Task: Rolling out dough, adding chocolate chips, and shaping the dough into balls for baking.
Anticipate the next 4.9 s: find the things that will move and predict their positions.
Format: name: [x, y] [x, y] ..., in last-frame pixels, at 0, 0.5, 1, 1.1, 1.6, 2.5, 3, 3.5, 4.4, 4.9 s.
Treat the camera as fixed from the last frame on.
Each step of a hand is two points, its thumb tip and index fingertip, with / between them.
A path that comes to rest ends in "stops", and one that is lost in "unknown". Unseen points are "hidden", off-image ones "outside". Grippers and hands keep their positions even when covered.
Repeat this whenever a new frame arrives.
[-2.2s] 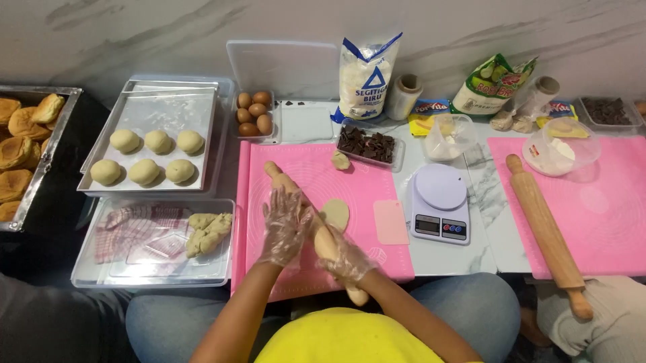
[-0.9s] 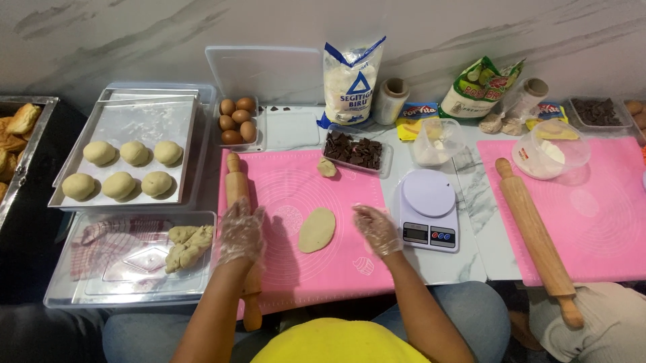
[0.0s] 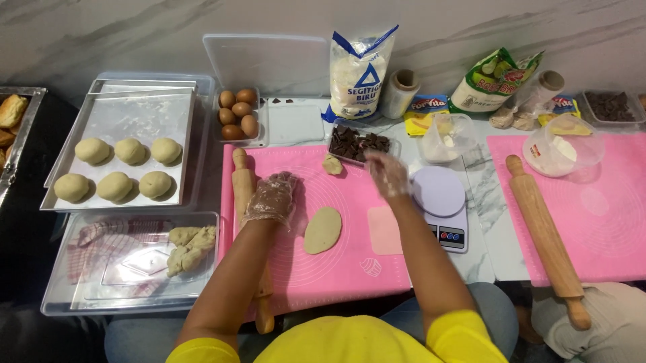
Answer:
pinch of chocolate chips: hidden hidden hidden hidden hidden hidden [328, 216] [327, 220] [325, 228] [325, 228]
right hand: [367, 167]/[364, 159] [358, 148]/[358, 147] [350, 145]/[346, 144] [349, 148]/[347, 146] [344, 146]/[348, 146] [350, 150]/[351, 145] [338, 213]/[330, 213] [325, 239]/[326, 232] [332, 228]/[324, 214] [324, 243]/[319, 220]

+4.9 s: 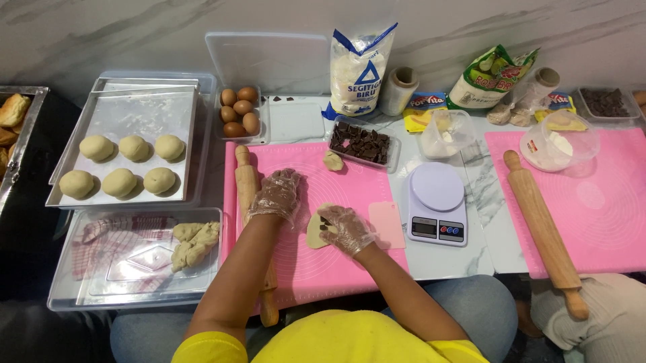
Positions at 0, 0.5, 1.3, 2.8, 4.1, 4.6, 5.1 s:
right hand: [324, 236]/[319, 213] [320, 234]/[316, 216] [366, 139]/[370, 143] [322, 222]/[320, 218] [315, 233]/[316, 232] [315, 225]/[313, 219] [313, 216]/[311, 212]

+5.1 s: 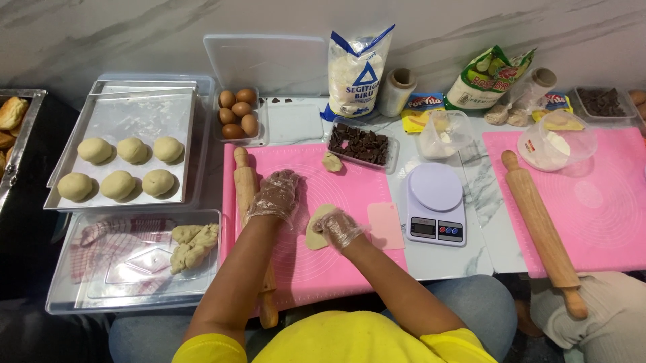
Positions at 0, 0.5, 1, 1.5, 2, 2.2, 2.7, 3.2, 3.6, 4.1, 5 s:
left hand: [293, 198]/[300, 179] [290, 203]/[298, 179] [293, 202]/[297, 178] [291, 204]/[297, 180] [315, 201]/[316, 188] [320, 194]/[315, 186] [322, 213]/[324, 208] [322, 219]/[328, 209] [316, 218]/[324, 205] [314, 216]/[323, 207] [319, 222]/[318, 220]
right hand: [312, 219]/[310, 214] [319, 218]/[316, 213] [321, 222]/[322, 218] [317, 232]/[317, 225] [321, 239]/[316, 232] [320, 238]/[317, 231] [326, 216]/[326, 207] [328, 221]/[328, 202] [322, 219]/[324, 208] [318, 216]/[317, 210] [318, 229]/[317, 222]

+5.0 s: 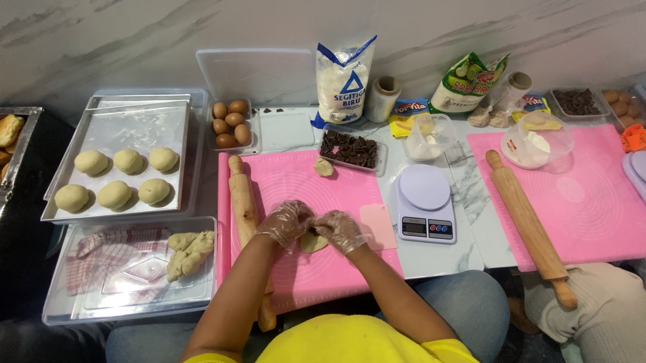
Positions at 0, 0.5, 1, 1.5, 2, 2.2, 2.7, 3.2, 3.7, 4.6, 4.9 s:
right hand: [315, 232]/[314, 224] [330, 231]/[329, 224] [322, 229]/[323, 226] [323, 233]/[325, 229] [328, 236]/[335, 240] [329, 242]/[334, 243] [323, 244]/[326, 243] [325, 243]/[325, 238] [328, 252]/[334, 255] [316, 245]/[320, 245] [316, 246]/[320, 243]

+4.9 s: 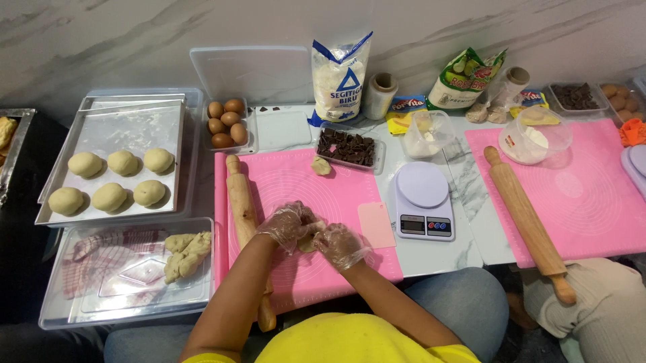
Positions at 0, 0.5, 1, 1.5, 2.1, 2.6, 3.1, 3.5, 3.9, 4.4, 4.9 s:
left hand: [317, 228]/[312, 225] [303, 226]/[311, 216] [304, 224]/[310, 217] [308, 224]/[310, 218] [313, 232]/[312, 225] [312, 236]/[315, 213] [304, 239]/[306, 223] [311, 236]/[308, 228] stops
right hand: [315, 245]/[318, 242] [321, 236]/[322, 232] [317, 237]/[318, 232] [317, 238]/[319, 232] [316, 239]/[318, 232] [317, 241]/[319, 234] [316, 243]/[318, 235] [314, 242]/[318, 233] stops

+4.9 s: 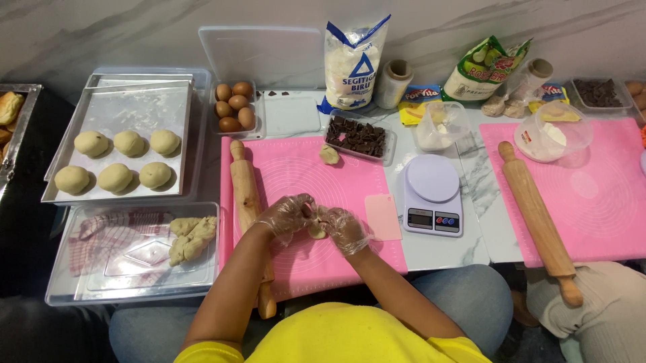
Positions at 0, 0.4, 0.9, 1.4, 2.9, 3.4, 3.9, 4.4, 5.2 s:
piece of dough: [317, 225] [318, 216] [319, 214] [317, 216] [323, 218] [319, 219] [355, 212] [352, 228] [329, 236]
left hand: [311, 226]/[317, 210] [314, 222]/[316, 205] [318, 217]/[319, 212] [313, 223]/[321, 216] [308, 212]/[318, 202] [314, 213]/[319, 200] [318, 202]/[321, 197] [361, 251]/[354, 213] [346, 251]/[338, 217]
right hand: [310, 233]/[317, 221] [311, 238]/[318, 225] [320, 224]/[326, 221] [318, 229]/[322, 221] [328, 214]/[322, 210] [307, 225]/[311, 208] [359, 191]/[344, 200] [369, 201]/[347, 220] [324, 248]/[316, 220]

